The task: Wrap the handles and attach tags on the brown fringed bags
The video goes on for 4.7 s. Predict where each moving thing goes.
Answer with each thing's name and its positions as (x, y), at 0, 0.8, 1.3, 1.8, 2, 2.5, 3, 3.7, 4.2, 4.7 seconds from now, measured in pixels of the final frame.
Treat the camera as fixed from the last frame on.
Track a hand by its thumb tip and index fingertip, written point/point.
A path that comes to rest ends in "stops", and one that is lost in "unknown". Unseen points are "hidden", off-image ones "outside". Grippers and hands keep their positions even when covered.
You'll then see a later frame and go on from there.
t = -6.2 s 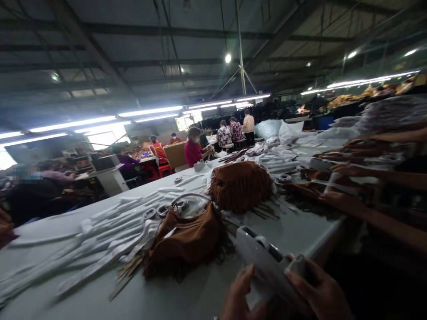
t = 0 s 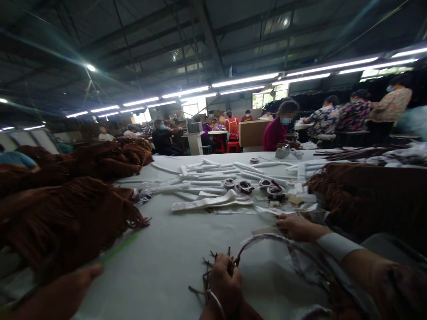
brown fringed bag: (257, 307) (239, 279) (241, 296) outside outside outside hidden hidden hidden hidden
brown and white hang tag: hidden hidden (224, 235) (248, 253) outside outside outside hidden hidden outside
left hand: (232, 270)/(234, 274) (215, 208)/(213, 209) (218, 225)/(217, 232) (252, 242)/(245, 253) (229, 295)/(237, 295) outside outside outside outside outside
right hand: (287, 234)/(282, 231) (266, 234)/(263, 233) (268, 234)/(265, 231) (255, 303)/(244, 283) outside outside outside outside outside outside

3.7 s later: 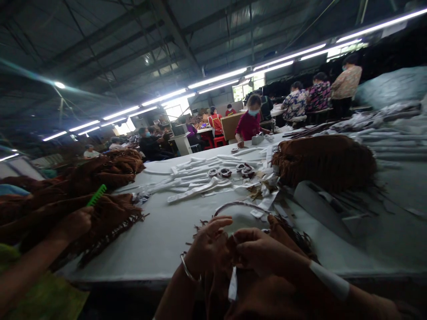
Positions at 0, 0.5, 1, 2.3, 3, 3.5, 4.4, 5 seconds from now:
brown fringed bag: (257, 289) (256, 293) (253, 293) (242, 290) (248, 289) stops
brown and white hang tag: hidden hidden (232, 245) hidden (239, 250) (228, 276) (222, 271) (223, 250)
left hand: (231, 235)/(233, 225) (229, 240)/(229, 243) (224, 229)/(223, 228) (207, 221)/(204, 229) (206, 227)/(205, 235) (223, 250)/(222, 256) (227, 243)/(229, 248) (216, 237)/(220, 241)
right hand: (236, 253)/(231, 247) (238, 232)/(240, 244) (228, 238)/(231, 244) (231, 254)/(235, 257) (229, 241)/(227, 239) (234, 220)/(234, 227) (220, 241)/(226, 246) (220, 231)/(227, 234)

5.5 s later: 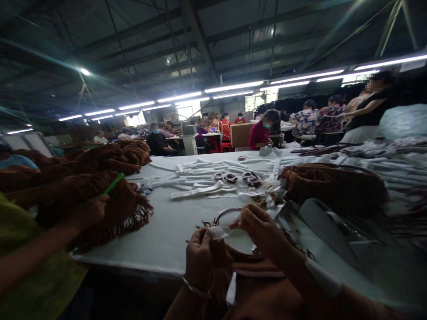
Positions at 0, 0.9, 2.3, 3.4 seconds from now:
brown fringed bag: (255, 289) (250, 289) (233, 265) (233, 263)
brown and white hang tag: (218, 235) (238, 273) hidden hidden
left hand: (211, 228)/(213, 233) (228, 236)/(230, 240) (215, 224)/(211, 228) (202, 220)/(203, 225)
right hand: (244, 209)/(244, 222) (228, 220)/(220, 215) (213, 228)/(210, 229) (215, 225)/(213, 229)

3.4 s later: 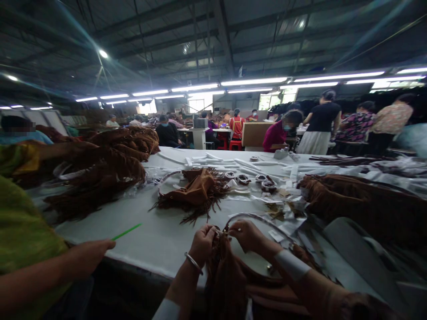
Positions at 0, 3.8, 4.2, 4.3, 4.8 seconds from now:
brown fringed bag: (254, 286) (257, 294) (262, 295) (262, 292) (271, 289)
right hand: (230, 234)/(228, 238) (222, 249)/(226, 219) (232, 236)/(232, 215) (238, 230)/(236, 214) (251, 272)/(243, 269)

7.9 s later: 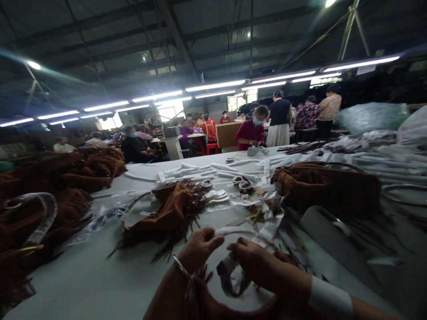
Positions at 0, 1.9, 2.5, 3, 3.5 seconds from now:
brown fringed bag: (247, 307) (266, 309) outside outside outside
coiled strap in white wrap: (232, 276) (227, 296) (223, 289) (230, 306) (226, 318)
brown paper strip: hidden (233, 222) (243, 289) (236, 294) (234, 314)
left hand: (224, 239)/(216, 246) (221, 281)/(217, 291) (216, 261)/(216, 281) (222, 284)/(212, 264) (212, 288)/(212, 316)
right hand: (237, 255)/(231, 256) (239, 223)/(240, 223) (250, 285)/(260, 297) (236, 300)/(235, 307) outside

